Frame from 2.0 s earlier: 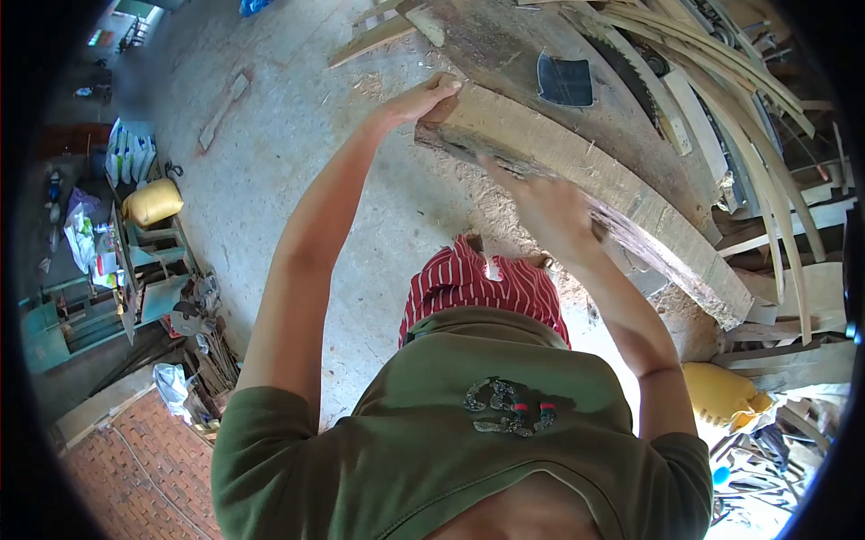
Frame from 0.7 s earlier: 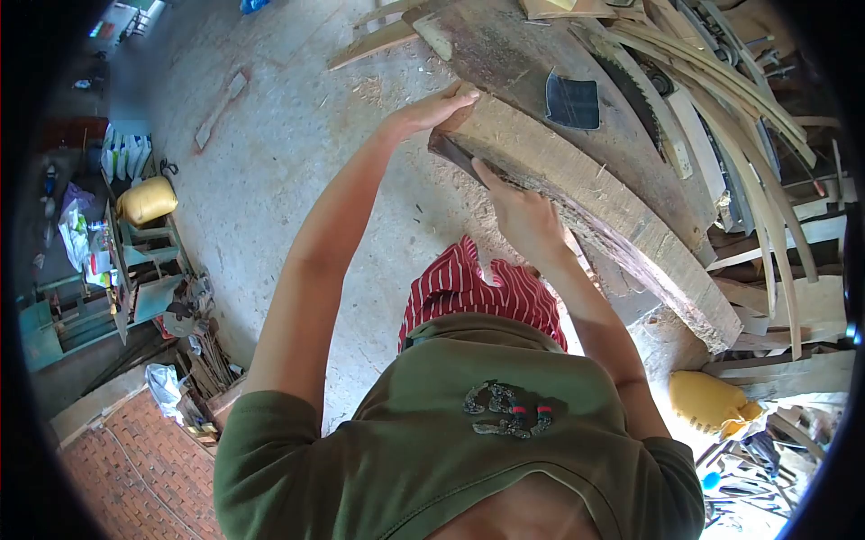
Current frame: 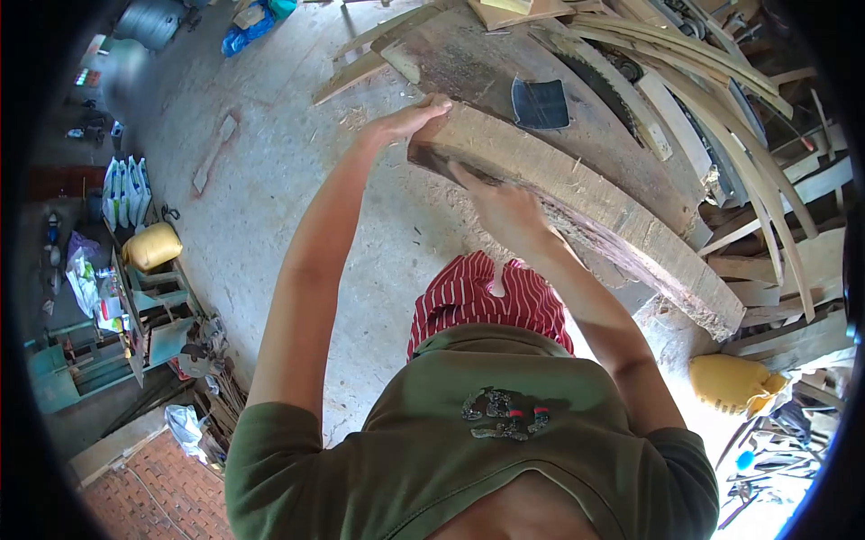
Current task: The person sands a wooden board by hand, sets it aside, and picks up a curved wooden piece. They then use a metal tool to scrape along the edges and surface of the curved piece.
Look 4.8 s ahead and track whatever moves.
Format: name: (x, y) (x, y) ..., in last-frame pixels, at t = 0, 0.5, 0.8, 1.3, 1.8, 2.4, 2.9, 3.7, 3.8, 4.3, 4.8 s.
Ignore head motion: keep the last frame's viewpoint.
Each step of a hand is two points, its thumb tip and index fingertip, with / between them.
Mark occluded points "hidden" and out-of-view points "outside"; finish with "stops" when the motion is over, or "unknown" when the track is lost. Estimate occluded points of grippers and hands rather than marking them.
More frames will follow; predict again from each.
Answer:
thick curved wooden piece: (589, 200) (586, 197) (591, 186) (615, 192) (608, 184) (603, 177) (597, 174) (594, 178) (593, 180) (596, 177) (603, 189)
metal scraping knife: (476, 185) (473, 184) (505, 202) (627, 244) (620, 226) (586, 184) (593, 208) (577, 202) (555, 189) (589, 205) (551, 178)
left hand: (450, 106)/(442, 100) (455, 105)/(446, 99) (470, 74)/(458, 69) (490, 98)/(485, 76) (530, 102)/(497, 58) (525, 116)/(494, 53) (529, 120)/(494, 60) (528, 118)/(494, 60) (528, 117)/(495, 58) (524, 114)/(495, 53) (530, 121)/(496, 60)
right hand: (484, 204)/(461, 169) (470, 199)/(452, 168) (517, 223)/(500, 185) (638, 269)/(634, 235) (631, 250)/(617, 208) (606, 212)/(589, 173) (608, 231)/(586, 191) (591, 228)/(572, 184) (582, 224)/(563, 182) (591, 223)/(587, 182) (574, 213)/(557, 168)

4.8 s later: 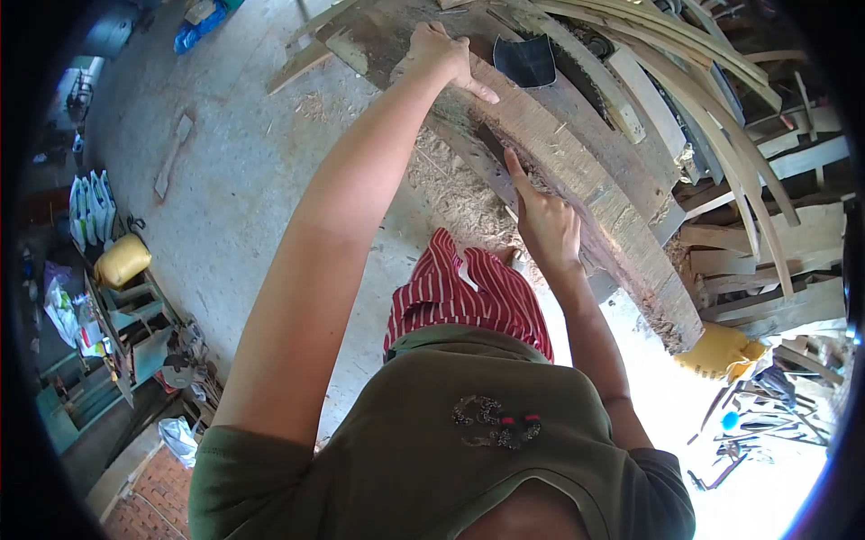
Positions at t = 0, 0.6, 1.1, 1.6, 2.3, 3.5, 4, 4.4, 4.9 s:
metal scraping knife: (514, 169) (529, 180) (491, 158) (516, 180) (591, 231) (597, 234) (592, 214) (588, 212) (589, 221)
left hand: (490, 107)/(452, 42) (491, 111)/(455, 45) (492, 109)/(459, 43) (491, 107)/(458, 44) (501, 120)/(480, 50) (514, 118)/(479, 51) stops
right hand: (540, 205)/(521, 158) (542, 200)/(518, 154) (496, 175)/(487, 139) (525, 203)/(514, 168) (602, 251)/(593, 215) (606, 252)/(601, 219) (602, 234)/(591, 198) (602, 231)/(585, 194) (602, 243)/(588, 210)

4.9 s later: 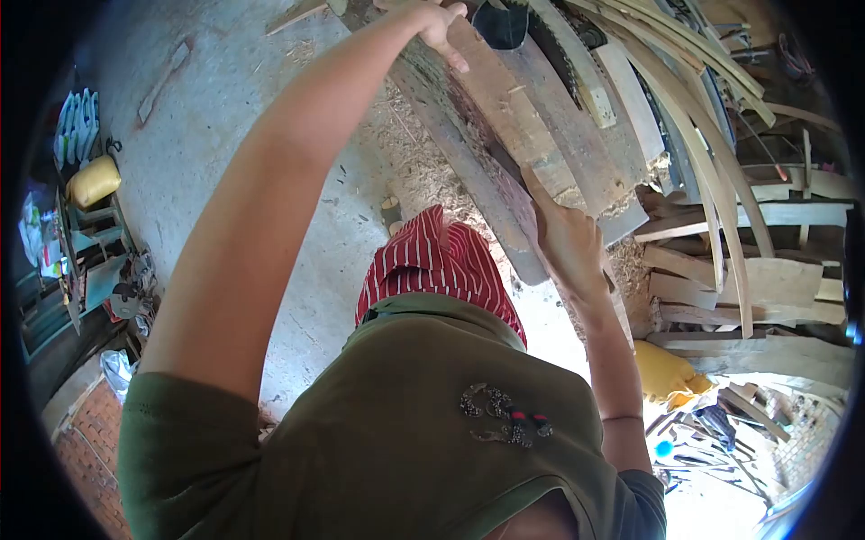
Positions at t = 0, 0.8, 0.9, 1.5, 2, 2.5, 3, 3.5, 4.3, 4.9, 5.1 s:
thick curved wooden piece: (524, 139) (533, 152) (534, 153) (539, 161) (539, 158) (537, 158) (531, 151) (532, 146) stops
metal scraping knife: (527, 185) (526, 219) (529, 217) (536, 207) (543, 189) (546, 200) (544, 181) (554, 182) (540, 161) (535, 162) (529, 160)
right hand: (538, 212)/(528, 173) (530, 234)/(530, 201) (536, 239)/(537, 208) (540, 224)/(531, 193) (565, 217)/(540, 186) (555, 214)/(541, 182) (570, 199)/(540, 175) (567, 201)/(543, 176) (553, 176)/(528, 152) (540, 176)/(515, 147) (542, 173)/(512, 142)

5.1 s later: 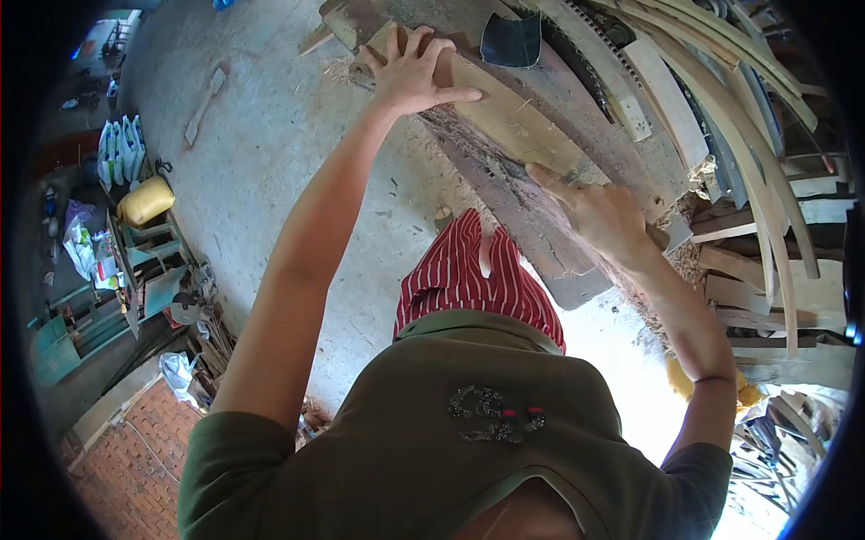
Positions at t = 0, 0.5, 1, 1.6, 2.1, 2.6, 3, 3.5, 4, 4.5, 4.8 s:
thick curved wooden piece: (564, 166) (566, 167) (547, 145) (531, 135) (559, 155) (566, 164) (546, 145) (552, 153) (551, 142) (546, 146) (539, 146)
metal scraping knife: (554, 189) (551, 179) (531, 173) (464, 133) (565, 214) (568, 233) (504, 179) (522, 176) (512, 171) (520, 154) (516, 152)
left hand: (472, 101)/(450, 45) (473, 101)/(451, 45) (420, 42)/(396, 17) (420, 44)/(394, 19) (415, 39)/(391, 16) (432, 41)/(409, 23) (430, 47)/(403, 27) (425, 40)/(396, 26) (420, 42)/(409, 26) (418, 40)/(395, 17) (418, 42)/(399, 21)
right hand: (569, 202)/(536, 172) (581, 192)/(536, 170) (532, 177)/(509, 146) (492, 140)/(446, 130) (581, 236)/(563, 194) (584, 269)/(571, 216) (530, 211)/(504, 156) (560, 206)/(537, 157) (527, 189)/(540, 184) (538, 172)/(543, 170) (532, 159)/(542, 163)

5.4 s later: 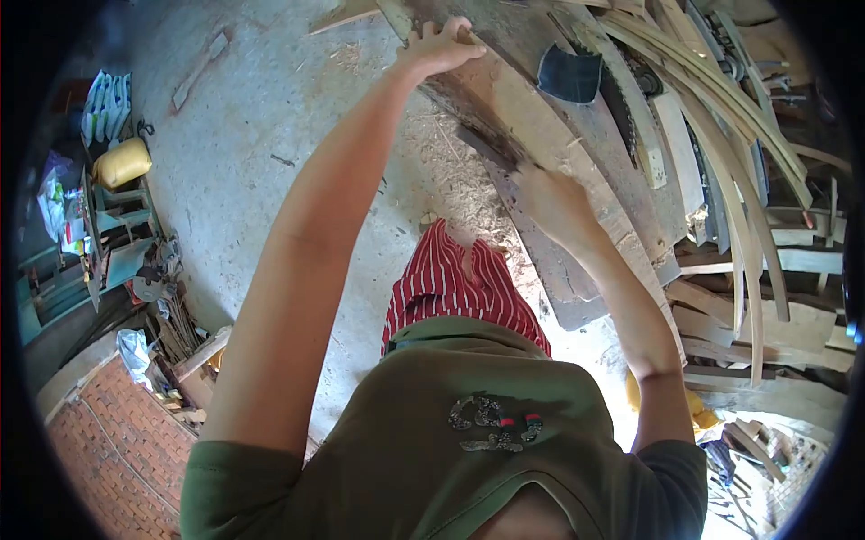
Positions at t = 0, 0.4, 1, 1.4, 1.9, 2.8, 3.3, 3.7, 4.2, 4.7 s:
thick curved wooden piece: (574, 181) (578, 178) (586, 184) (573, 189) (556, 180) stops
metal scraping knife: (506, 163) (514, 180) (597, 252) (584, 268) (598, 282) (635, 267) (632, 269) (630, 269) (633, 333) (633, 324)
thin bark sliver: hidden hidden hidden hidden hidden (562, 207) (564, 217) (506, 270) hidden hidden
left hand: (487, 50)/(466, 23) (486, 51)/(466, 23) (487, 49)/(459, 23) (485, 48)/(465, 20) (482, 49)/(460, 21) (553, 217)/(570, 209) (562, 217)/(562, 217) (492, 268)/(494, 266) (580, 208)/(599, 186) (612, 214)/(621, 195)
right hand: (533, 185)/(535, 185) (535, 199)/(542, 200) (609, 271)/(617, 271) (590, 290)/(598, 292) (598, 297)/(601, 294) (636, 284)/(638, 282) (634, 287)/(636, 287) (632, 288)/(634, 288) (631, 345)/(635, 343) (634, 338)/(636, 332)

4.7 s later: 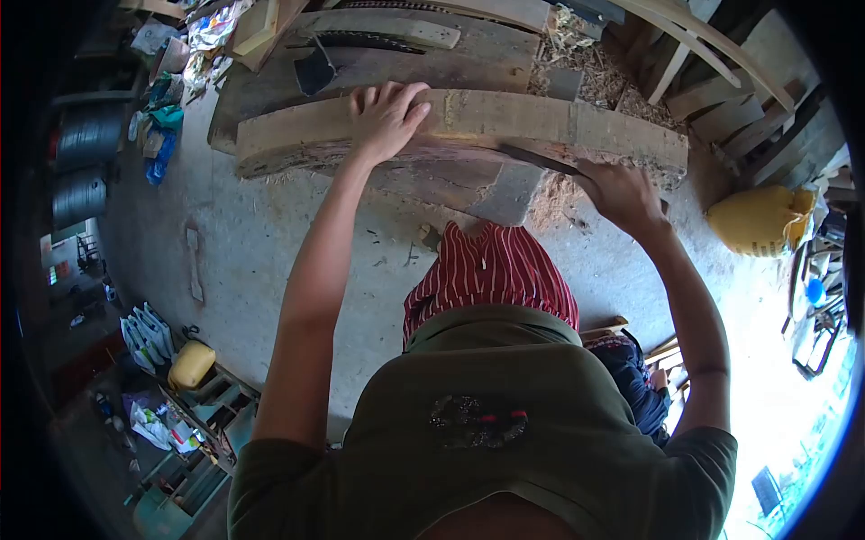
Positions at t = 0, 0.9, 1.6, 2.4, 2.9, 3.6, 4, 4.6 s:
metal scraping knife: (564, 167) (542, 168) (552, 177) (564, 121) (566, 111) (575, 177) stops
long reddish bark strip: hidden (467, 158) (475, 159) (350, 181) (343, 165) hidden hidden hidden
left hand: (425, 108)/(422, 88) (423, 106)/(422, 87) (470, 169)/(482, 150) (345, 203)/(349, 195) (182, 171)/(188, 146) (335, 105)/(334, 100) (337, 91)/(326, 96) (336, 91)/(326, 103)
right hand: (575, 180)/(579, 171) (558, 183)/(564, 173) (567, 187)/(574, 179) (575, 137)/(585, 130) (581, 130)/(590, 128) (600, 186)/(606, 185) (588, 178)/(601, 174) (591, 179)/(602, 179)

